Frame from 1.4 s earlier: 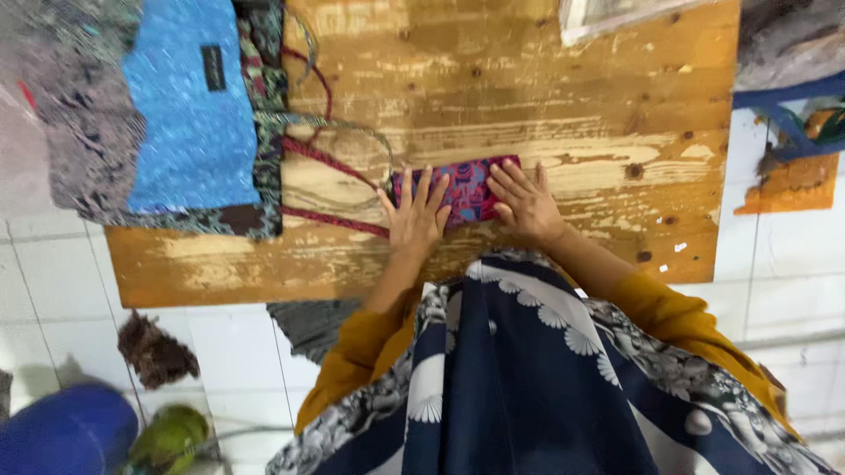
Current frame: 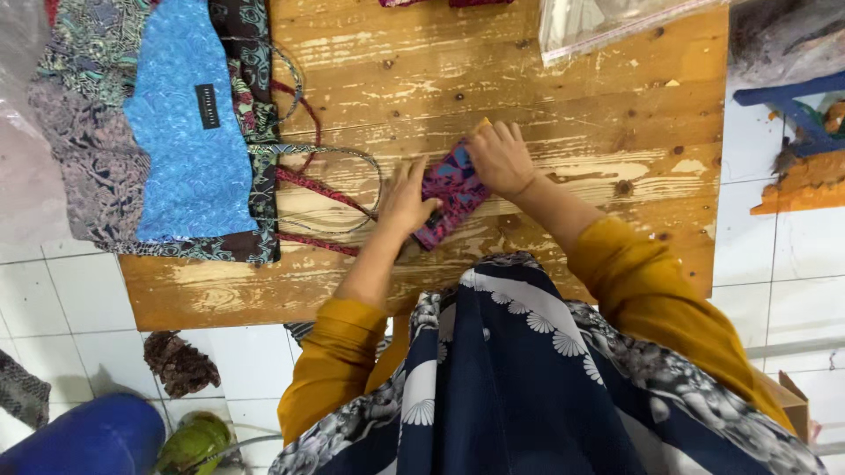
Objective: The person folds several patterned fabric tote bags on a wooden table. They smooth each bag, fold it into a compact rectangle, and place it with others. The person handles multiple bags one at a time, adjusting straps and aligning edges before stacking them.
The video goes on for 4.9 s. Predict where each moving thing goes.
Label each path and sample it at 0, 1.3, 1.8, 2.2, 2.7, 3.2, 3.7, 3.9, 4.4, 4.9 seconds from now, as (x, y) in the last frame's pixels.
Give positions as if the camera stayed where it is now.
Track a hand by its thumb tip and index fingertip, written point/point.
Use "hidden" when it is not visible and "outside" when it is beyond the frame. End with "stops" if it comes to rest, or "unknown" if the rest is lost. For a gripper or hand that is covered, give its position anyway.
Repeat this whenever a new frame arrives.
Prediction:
folded pink patterned bag: (453, 189) (458, 199) (406, 162) (407, 159) (392, 122) (428, 72) outside outside outside outside
folded pink patterned bag: (479, 3) (479, 3) outside outside outside outside stops
left hand: (441, 202)/(424, 153) (441, 175)/(440, 164) (401, 166)/(405, 155) (405, 165)/(409, 154) (389, 147)/(387, 137) (435, 105)/(435, 95) (472, 10)/outside outside outside (481, 30)/outside
right hand: (470, 149)/(470, 135) (463, 82)/(456, 57) outside outside outside (453, 65)/(437, 33) outside outside outside outside

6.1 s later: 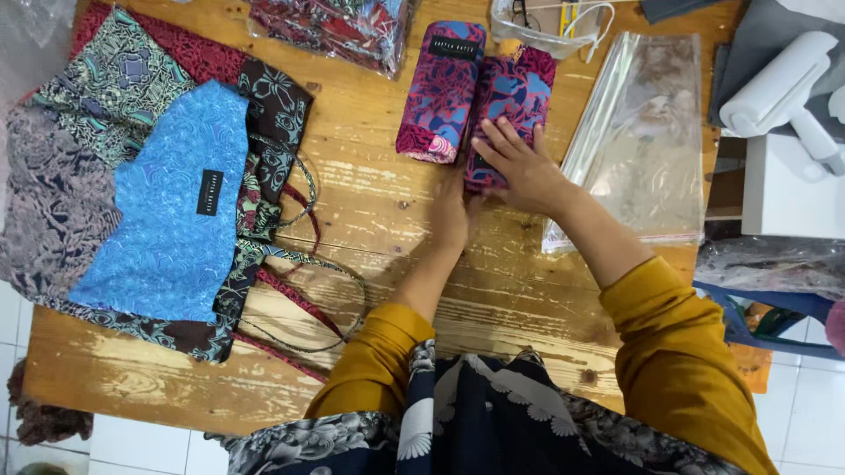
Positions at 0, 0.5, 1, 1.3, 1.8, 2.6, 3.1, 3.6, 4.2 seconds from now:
folded pink patterned bag: (510, 112) (504, 101) (501, 104) (492, 116) (493, 96) (490, 118) stops
light blue patchwork tote bag: (125, 178) (125, 178) (125, 178) (125, 178) (125, 178) (73, 197) (40, 250) (210, 303) (356, 330)
left hand: (478, 197)/(464, 162) (471, 192)/(480, 153) (467, 177)/(483, 143) (462, 214)/(476, 191) (285, 368)/(282, 356) (137, 282)/(178, 264) (18, 283)/(85, 239) (255, 320)/(267, 306) (299, 292)/(303, 292)
right hand: (486, 196)/(475, 142) (500, 189)/(481, 155) (487, 102)/(494, 59) (470, 108)/(487, 60) (418, 152)/(427, 101) (219, 219)/(220, 221) (260, 306)/(265, 297) (497, 296)/(487, 304) (410, 403)/(399, 379)

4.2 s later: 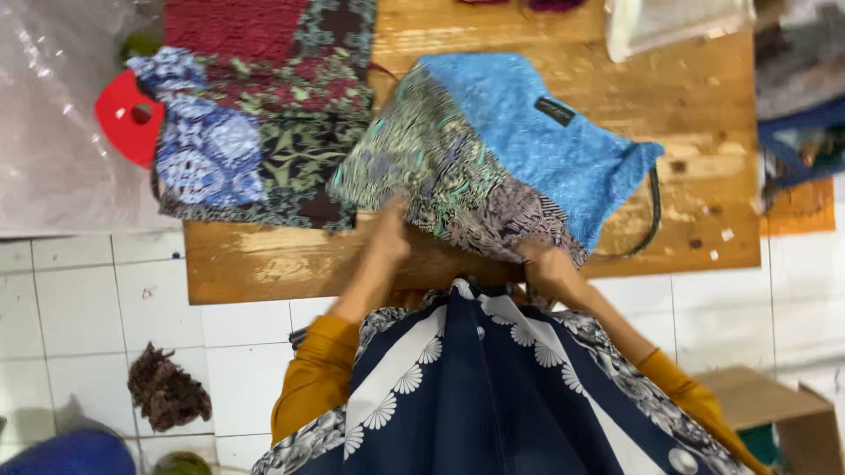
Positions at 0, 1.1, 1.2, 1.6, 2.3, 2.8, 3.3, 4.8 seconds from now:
light blue patchwork tote bag: (491, 161) (543, 171) (558, 152) (576, 197) (571, 195) (546, 183) (510, 211) (556, 117)
right hand: (534, 261)/(517, 243) (624, 303)/(608, 279) (573, 291)/(562, 266) (545, 303)/(539, 296) (665, 208)/(671, 195) (645, 227)/(655, 212) (600, 210)/(608, 186) unknown

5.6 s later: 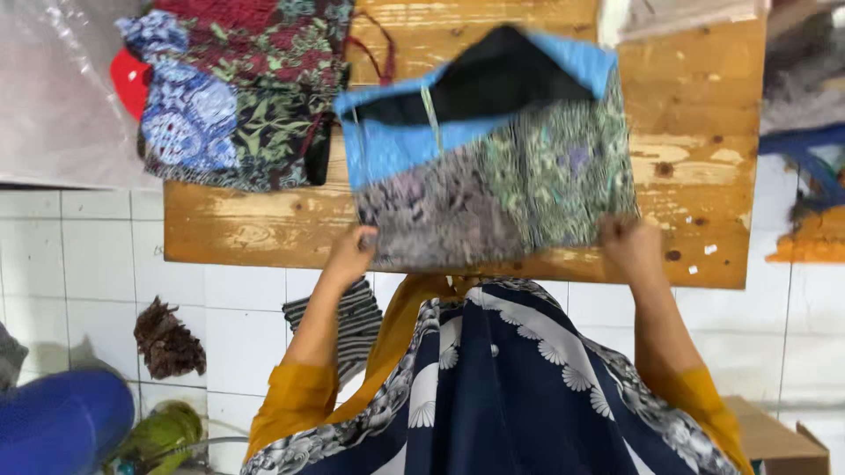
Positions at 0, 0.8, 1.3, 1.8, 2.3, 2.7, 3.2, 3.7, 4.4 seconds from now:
light blue patchwork tote bag: (488, 158) (476, 175) (472, 170) (473, 145) (476, 145) (473, 163) (480, 162) (490, 191) (478, 202)
left hand: (371, 241)/(370, 226) (342, 119)/(325, 115) (341, 97)/(327, 91) (408, 113)/(403, 79) (379, 166)/(370, 138) (373, 282)/(376, 254) (370, 269)/(379, 258) (346, 273)/(350, 260) (361, 226)/(359, 220)
right hand: (595, 221)/(596, 219) (597, 81)/(601, 86) (603, 77)/(612, 69) (523, 93)/(536, 59) (528, 197)/(534, 160) (566, 270)/(568, 235) (593, 253)/(593, 230) (653, 251)/(644, 245) (618, 220)/(618, 203)

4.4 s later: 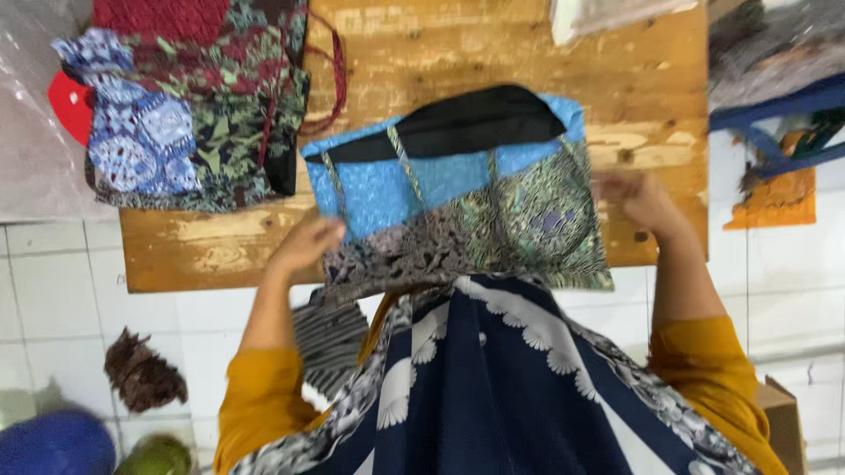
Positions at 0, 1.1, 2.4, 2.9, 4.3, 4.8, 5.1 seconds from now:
light blue patchwork tote bag: (458, 195) (440, 191) (458, 203) (458, 196) (442, 157) (439, 170) (437, 169)
left hand: (344, 232)/(342, 227) (303, 61)/(274, 34) (319, 200)/(338, 164) (318, 255)/(332, 228) (312, 180)/(308, 173) (323, 156)/(315, 159) (340, 172)/(330, 147)
right hand: (595, 198)/(593, 182) (553, 26)/(564, 8) (567, 198)/(560, 165) (572, 244)/(567, 216) (573, 91)/(576, 86) (563, 106)/(571, 101) (544, 119)/(532, 90)

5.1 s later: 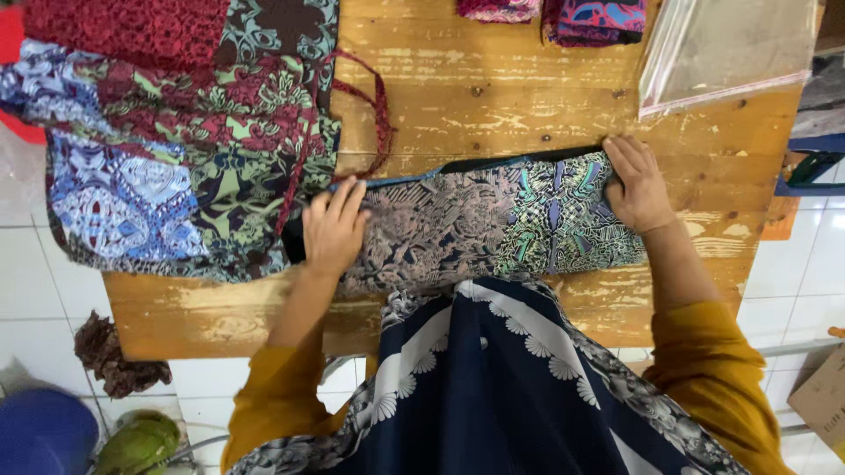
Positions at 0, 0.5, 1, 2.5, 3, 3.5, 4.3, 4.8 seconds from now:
light blue patchwork tote bag: (488, 224) (510, 227) (517, 217) (507, 186) (499, 181) (510, 179) (524, 163) (524, 200)
red and dark patchwork tote bag: (185, 119) (194, 118) (184, 109) (195, 143) stops
left hand: (370, 214)/(359, 185) (367, 214)/(356, 199) (335, 193)/(337, 194) (438, 322)/(426, 304) (410, 299)/(408, 296) (407, 302)/(409, 289) (469, 307)/(460, 307) (476, 314)/(471, 324)
right hand: (617, 174)/(611, 140) (636, 173)/(633, 157) (652, 166)/(657, 146) (635, 155)/(633, 138) (625, 162)/(626, 147) (660, 141)/(651, 133) (484, 105)/(473, 67) (489, 249)/(474, 214)

